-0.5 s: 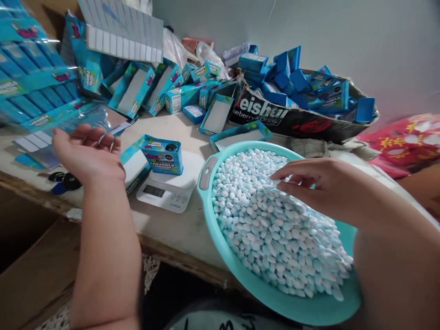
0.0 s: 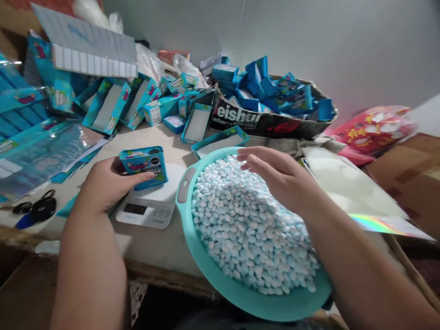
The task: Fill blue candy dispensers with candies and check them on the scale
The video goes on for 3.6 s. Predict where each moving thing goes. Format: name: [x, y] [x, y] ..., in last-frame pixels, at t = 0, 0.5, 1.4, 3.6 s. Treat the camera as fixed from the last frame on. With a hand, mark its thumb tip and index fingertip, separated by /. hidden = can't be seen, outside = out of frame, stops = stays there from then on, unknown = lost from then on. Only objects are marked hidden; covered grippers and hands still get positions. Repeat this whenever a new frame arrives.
blue candy dispenser box: [144, 168] [246, 144] [168, 139] [167, 161]
left hand: [159, 173]/[146, 160] [224, 151]/[253, 141] [181, 156]/[168, 141] [168, 169]/[167, 153]

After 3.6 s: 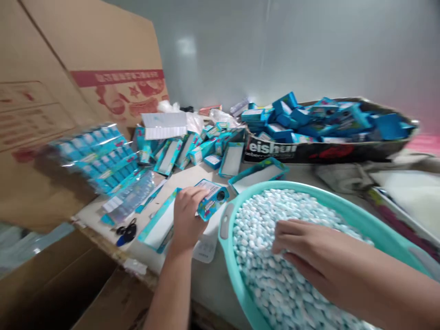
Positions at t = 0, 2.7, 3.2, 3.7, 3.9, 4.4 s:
blue candy dispenser box: [210, 199] [191, 204] [191, 206] [197, 206] [199, 207] [191, 202]
left hand: [211, 205]/[211, 192] [159, 184]/[163, 182] [185, 200]/[180, 189] [203, 194]/[207, 195] [205, 176]/[205, 188] [178, 165]/[189, 175]

